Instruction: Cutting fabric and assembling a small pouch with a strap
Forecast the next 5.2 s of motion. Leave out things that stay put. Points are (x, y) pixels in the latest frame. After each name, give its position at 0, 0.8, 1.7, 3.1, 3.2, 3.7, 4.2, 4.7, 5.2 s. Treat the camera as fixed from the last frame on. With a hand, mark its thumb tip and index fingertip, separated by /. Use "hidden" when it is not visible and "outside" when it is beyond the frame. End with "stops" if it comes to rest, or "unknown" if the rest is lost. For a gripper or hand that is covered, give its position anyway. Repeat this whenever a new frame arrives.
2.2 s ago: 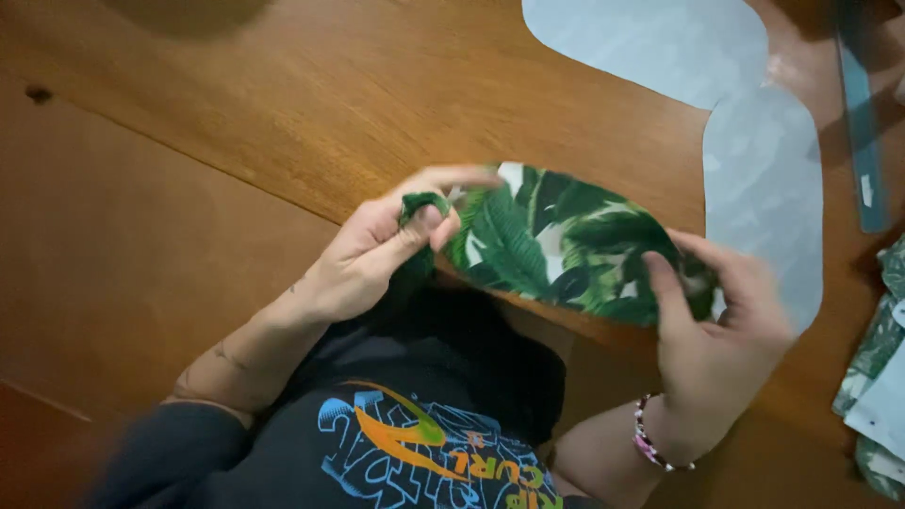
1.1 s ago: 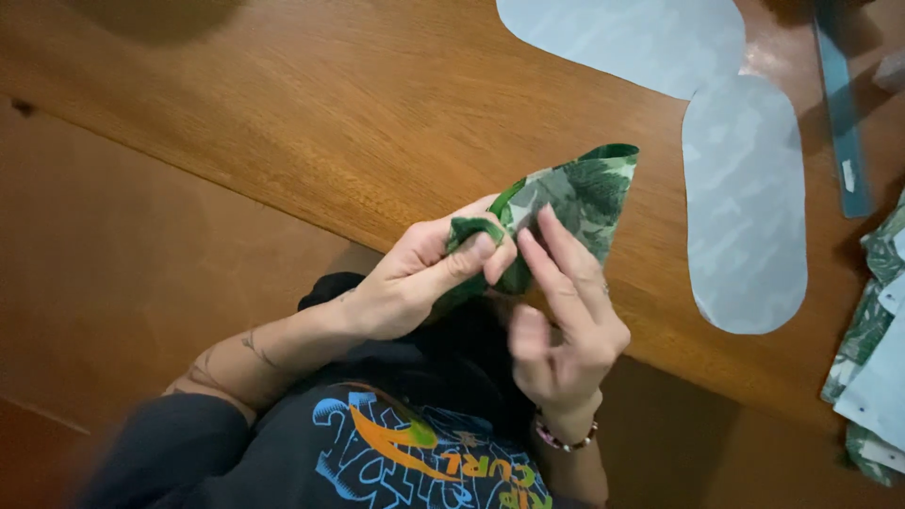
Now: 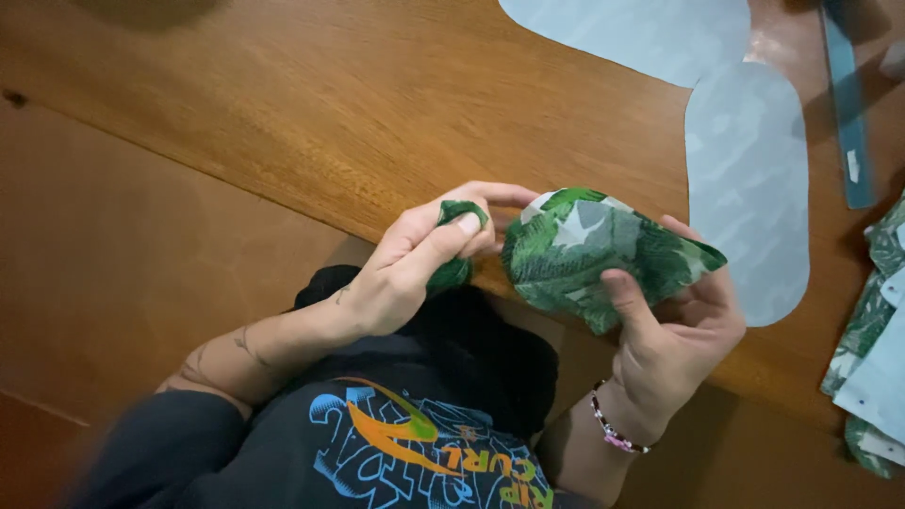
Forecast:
leaf-print oval fabric piece: (601, 257) (586, 268) (593, 271) (583, 302) (582, 301) (563, 293) (551, 282) (552, 276) (542, 259)
green fabric strap loop: (455, 247) (434, 237) (440, 234) (438, 249) (438, 249) (423, 267) (478, 284) (485, 279) (494, 320)
left hand: (473, 216)/(510, 222) (516, 264)/(435, 260) (520, 271)/(437, 250) (514, 283)/(433, 269) (514, 279)/(432, 266) (431, 252)/(442, 296) (488, 268)/(529, 266) (510, 253)/(539, 256) (509, 306)/(531, 302)
right hand: (605, 268)/(669, 230) (592, 271)/(641, 260) (596, 269)/(645, 257) (680, 286)/(693, 287) (681, 285)/(694, 284) (666, 266)/(676, 265) (625, 247)/(632, 242) (604, 224)/(600, 228) (606, 211)/(604, 218)

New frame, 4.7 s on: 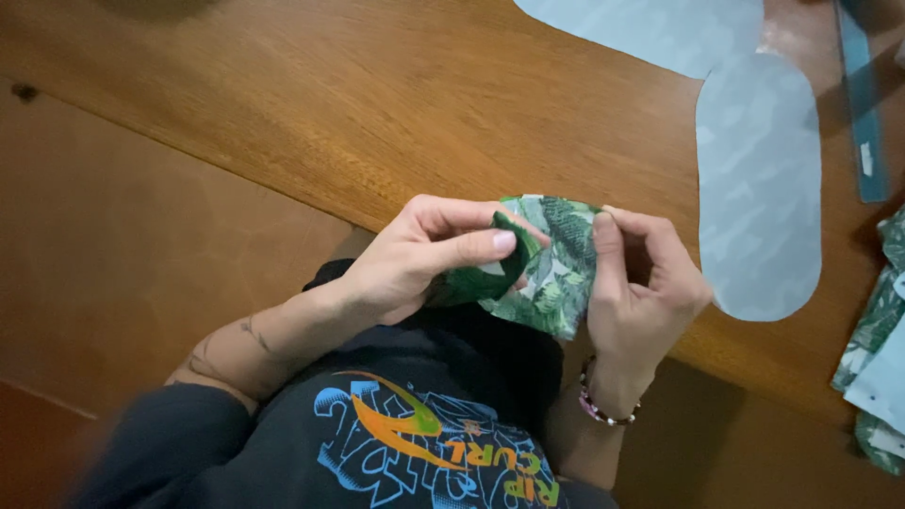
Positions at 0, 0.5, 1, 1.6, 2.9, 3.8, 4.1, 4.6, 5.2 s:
leaf-print oval fabric piece: (554, 266) (545, 249) (555, 237) (555, 237) (555, 237) (555, 237) (555, 237) (547, 242) (633, 272)
green fabric strap loop: (488, 269) (496, 308) (513, 300) (570, 310) (540, 294) (515, 368) (501, 310) (457, 291) (491, 300)
left hand: (512, 241)/(542, 246) (512, 294)/(534, 291) (544, 318)/(553, 274) (549, 328)/(559, 318) (484, 282)/(492, 276) (503, 331)/(543, 341) (528, 323)/(549, 294) (478, 271)/(484, 261) (518, 279)/(524, 275)
right hand: (607, 215)/(603, 219) (609, 202)/(608, 209) (616, 291)/(636, 240) (648, 291)/(650, 292) (680, 269)/(675, 265) (601, 323)/(603, 317) (551, 309)/(556, 304) (569, 307)/(596, 253) (668, 288)/(708, 259)

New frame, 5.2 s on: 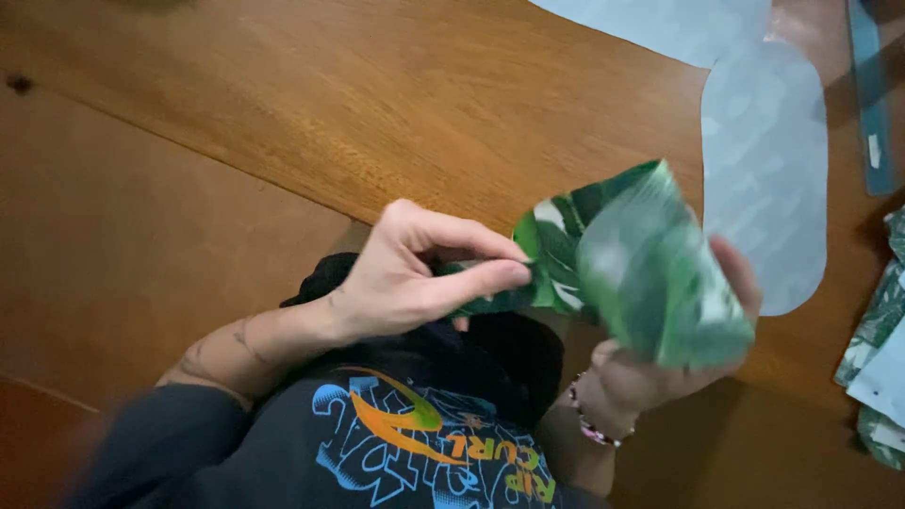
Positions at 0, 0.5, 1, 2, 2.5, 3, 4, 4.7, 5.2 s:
leaf-print oval fabric piece: (636, 266) (601, 289) (629, 292) (606, 272) (618, 251) (609, 251) (619, 248) (634, 244) (637, 245)
green fabric strap loop: (492, 294) (507, 279) (474, 299) (498, 302) (486, 275) (469, 264) (491, 285) (487, 281) (494, 286)
left hand: (520, 273)/(526, 270) (538, 265)/(548, 256) (509, 272)/(518, 280) (527, 284)/(529, 286) (522, 272)/(533, 270) (525, 266)/(527, 263) (520, 275)/(530, 270) (519, 260)/(531, 256) (524, 273)/(532, 268)
right hand: (672, 282)/(712, 253) (630, 316)/(649, 336) (670, 296)/(685, 297) (632, 273)/(688, 261) (659, 250)/(737, 247) (605, 276)/(639, 251) (599, 267)/(633, 271) (605, 263)/(649, 246) (603, 264)/(651, 249)

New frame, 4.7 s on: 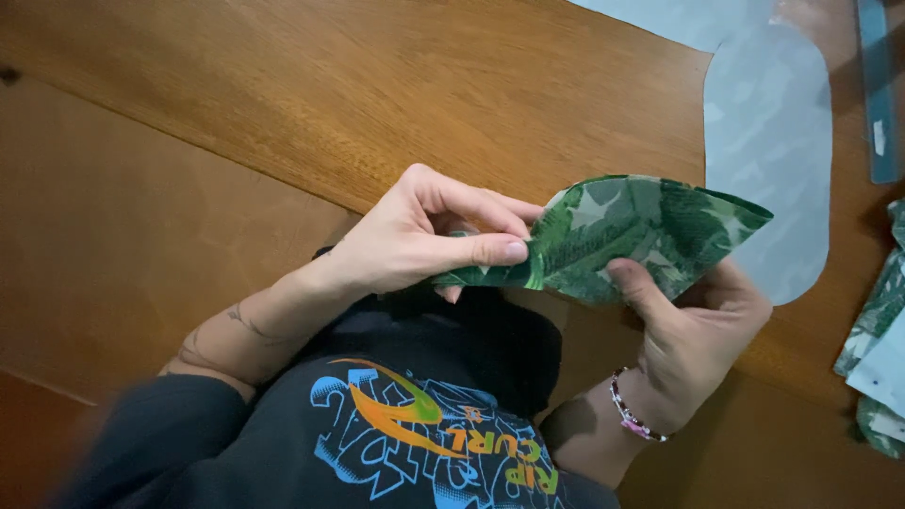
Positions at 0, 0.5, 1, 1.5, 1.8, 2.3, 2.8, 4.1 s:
leaf-print oval fabric piece: (639, 236) (642, 237) (603, 265) (586, 275) (580, 292) (571, 315) (560, 313) (568, 313)
green fabric strap loop: (488, 274) (495, 280) (462, 262) (448, 270) (455, 252) (434, 272) (453, 251) (476, 252)
left hand: (520, 253)/(533, 249) (526, 266)/(534, 261) (530, 267)/(532, 263) (521, 278)/(519, 275) (504, 243)/(509, 236) (524, 270)/(533, 261) (498, 241)/(502, 231) (520, 253)/(524, 249)
right hand: (608, 255)/(653, 237) (606, 256)/(654, 241) (614, 263)/(646, 255) (682, 263)/(695, 269) (683, 260)/(667, 281) (610, 273)/(633, 282) (611, 278)/(635, 284) (628, 253)/(658, 259)

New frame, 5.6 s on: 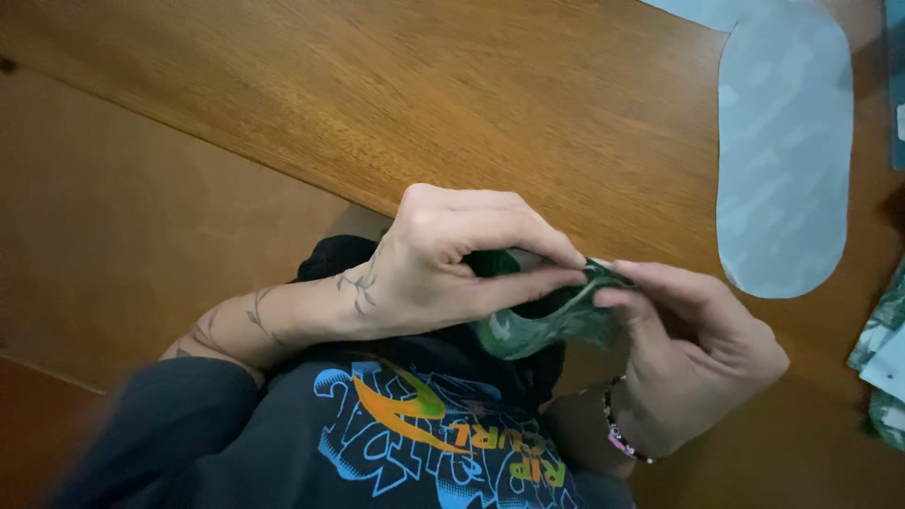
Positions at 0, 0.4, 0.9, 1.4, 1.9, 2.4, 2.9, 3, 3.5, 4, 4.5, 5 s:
leaf-print oval fabric piece: (554, 322) (554, 319) (550, 318) (540, 328) (614, 285) (621, 261) (638, 204) (672, 221) (656, 234) (661, 254) (703, 194) (643, 206)
green fabric strap loop: (516, 266) (517, 264) (522, 265) (540, 286) (543, 298) (551, 312) (583, 313) (584, 325) (564, 347) (527, 343) (526, 333) (560, 313)
left hand: (577, 278)/(577, 264) (584, 281)/(585, 267) (583, 286)/(586, 273) (571, 267)/(595, 258) (573, 264)/(579, 254) (551, 295)/(563, 283) (613, 270)/(622, 234) (620, 290)/(650, 254) (622, 310)/(664, 299) (626, 296)/(666, 288) (666, 274)/(683, 243) (661, 130)/(666, 136)
right hand: (599, 266)/(631, 265) (602, 278)/(620, 268) (597, 279)/(618, 268) (613, 278)/(634, 276) (709, 223)/(682, 248) (714, 203)/(701, 228) (693, 215)/(686, 241) (690, 240)/(677, 254) (700, 273)/(670, 283) (668, 261)/(662, 276) (664, 300)/(725, 225) (685, 150)/(706, 134)

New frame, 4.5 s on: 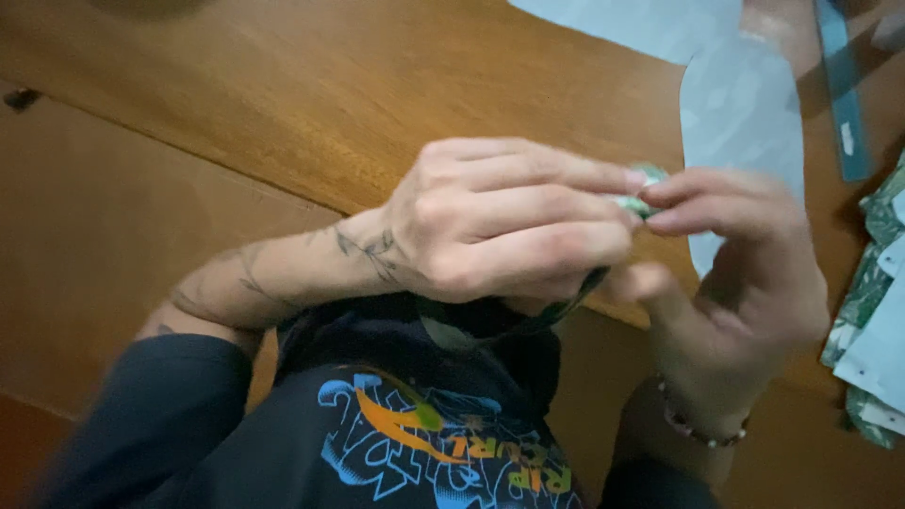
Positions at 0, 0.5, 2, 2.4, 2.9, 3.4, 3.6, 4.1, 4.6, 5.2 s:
leaf-print oval fabric piece: (639, 195) (603, 213) (552, 137) (543, 133) (545, 118) (548, 123) (543, 121) (519, 127) (532, 126) (516, 148)
green fabric strap loop: (495, 325) (534, 314) (513, 177) (511, 178) (491, 168) (488, 176) (487, 175) (486, 175) (482, 183) (483, 205)
camouflage oval fabric piece with pale back: (741, 134) (741, 134) (741, 134) (741, 134) (741, 134) (782, 101) (760, 55) (660, 58) (686, 88) (699, 67)
left hand: (602, 260)/(622, 236) (611, 145)/(617, 151) (593, 80)/(592, 86) (594, 70)/(589, 85) (574, 67)/(572, 79) (573, 67)/(571, 79) (574, 68)/(572, 79) (577, 69)/(577, 82) (575, 76)/(569, 87) (569, 114)/(571, 121)
right hand: (618, 293)/(670, 225) (637, 163)/(654, 148) (606, 96)/(605, 106) (601, 97)/(599, 104) (742, 192)/(806, 163) (827, 129)/(832, 128) (861, 94)/(827, 72) (762, 76)/(718, 101) (710, 88)/(756, 44) (722, 33)/(721, 11)

